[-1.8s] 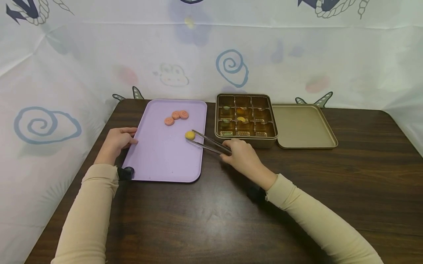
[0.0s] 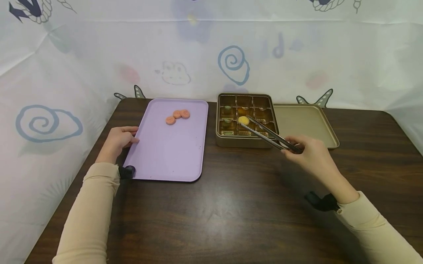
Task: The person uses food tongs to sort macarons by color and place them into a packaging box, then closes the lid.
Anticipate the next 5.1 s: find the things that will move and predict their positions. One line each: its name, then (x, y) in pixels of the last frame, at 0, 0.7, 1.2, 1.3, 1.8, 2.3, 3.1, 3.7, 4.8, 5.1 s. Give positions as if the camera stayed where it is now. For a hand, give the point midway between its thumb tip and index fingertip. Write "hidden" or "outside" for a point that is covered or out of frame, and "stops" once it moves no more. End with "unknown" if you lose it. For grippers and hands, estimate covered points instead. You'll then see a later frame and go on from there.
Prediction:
metal food tongs: (272, 138) (277, 143) (272, 140) (270, 139) (244, 126) (211, 131) (193, 133) (192, 132) (198, 121) (219, 112)
yellow macaron: (243, 120) (248, 127) (244, 134) stops
pink macaron: (171, 120) (171, 120) (171, 120) (171, 120) (171, 120) (171, 120) (171, 120) (171, 120) (172, 104) (192, 90)
right hand: (278, 145) (282, 151) (277, 147) (275, 145) (250, 134) (215, 136) (194, 139) (193, 138) (203, 128) (224, 120)

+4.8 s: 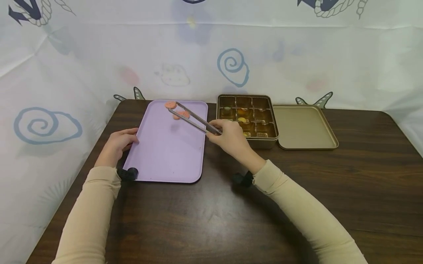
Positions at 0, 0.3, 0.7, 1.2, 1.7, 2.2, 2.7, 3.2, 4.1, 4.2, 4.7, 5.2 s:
metal food tongs: (198, 122) (219, 113) (252, 109) (275, 114) (283, 119) (286, 122) (284, 121) (266, 116) (219, 123) (214, 125) (199, 129) (198, 130)
pink macaron: (171, 105) (192, 92) (225, 86) (252, 92) (260, 99) (262, 103) (258, 112) stops
right hand: (203, 129) (223, 121) (256, 117) (278, 121) (286, 125) (288, 128) (285, 126) (271, 123) (223, 130) (218, 132) (203, 135) (198, 137)

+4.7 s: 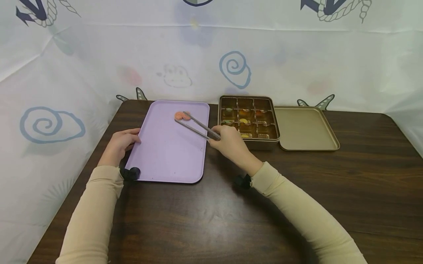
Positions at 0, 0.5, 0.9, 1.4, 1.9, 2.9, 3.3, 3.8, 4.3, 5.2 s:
metal food tongs: (201, 130) (200, 131) (200, 131) (198, 134) (198, 136) (231, 120) (266, 124) (288, 134) (290, 137) (283, 133)
pink macaron: (186, 116) (186, 116) (187, 116) (182, 120) (179, 123) (206, 100) (241, 102) (264, 112) (266, 116) (263, 123)
right hand: (204, 136) (200, 138) (198, 141) (196, 141) (197, 141) (235, 127) (268, 130) (289, 140) (291, 143) (286, 140)

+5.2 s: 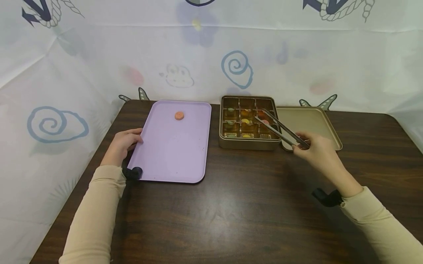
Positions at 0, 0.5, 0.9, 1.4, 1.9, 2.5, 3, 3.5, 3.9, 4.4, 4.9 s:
metal food tongs: (285, 133) (245, 125) (216, 126) (199, 128) (197, 128) (195, 130) (195, 130) (199, 123) (218, 117) (258, 119) (287, 134)
pink macaron: (179, 115) (179, 115) (179, 115) (179, 115) (179, 115) (180, 115) (178, 115) (176, 103) (191, 94) (228, 93) (256, 108)
right hand: (288, 140) (252, 133) (220, 134) (201, 133) (197, 134) (195, 137) (194, 136) (200, 129) (222, 124) (262, 127) (292, 140)

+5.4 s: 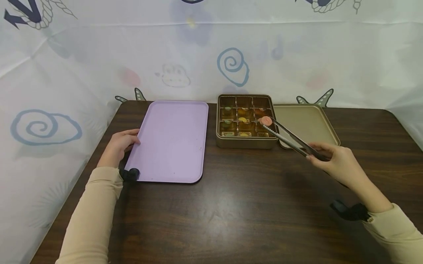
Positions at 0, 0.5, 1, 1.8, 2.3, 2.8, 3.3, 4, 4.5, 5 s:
metal food tongs: (298, 145) (301, 150) (304, 150) (331, 151) (375, 152) (389, 154) (389, 160) (389, 161) (392, 163) (390, 160)
pink macaron: (266, 121) (267, 125) (264, 134) stops
left hand: (134, 136) (134, 136) (134, 136) (134, 135) (133, 134) (134, 135) (134, 135) (132, 134) (130, 129) (152, 115)
right hand: (302, 150) (303, 153) (303, 154) (321, 147) (356, 140) (378, 148) (379, 154) (378, 156) (377, 156) (381, 150)

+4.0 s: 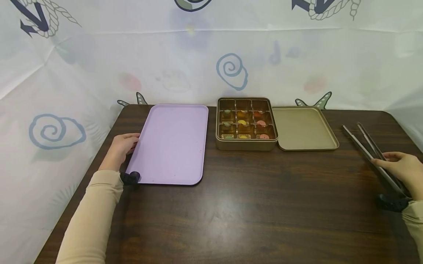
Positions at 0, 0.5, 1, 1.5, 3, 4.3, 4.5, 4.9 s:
gold square tin lid: (303, 128) (303, 128) (303, 128) (303, 128) (307, 131) (341, 131) (339, 135) (316, 125)
left hand: (133, 137) (132, 132) (153, 118) (200, 123) (279, 151) (289, 141) (286, 132) (262, 111)
right hand: (376, 157) (376, 157) (380, 151) (350, 143) (328, 155) (373, 123) (371, 113) (349, 111)

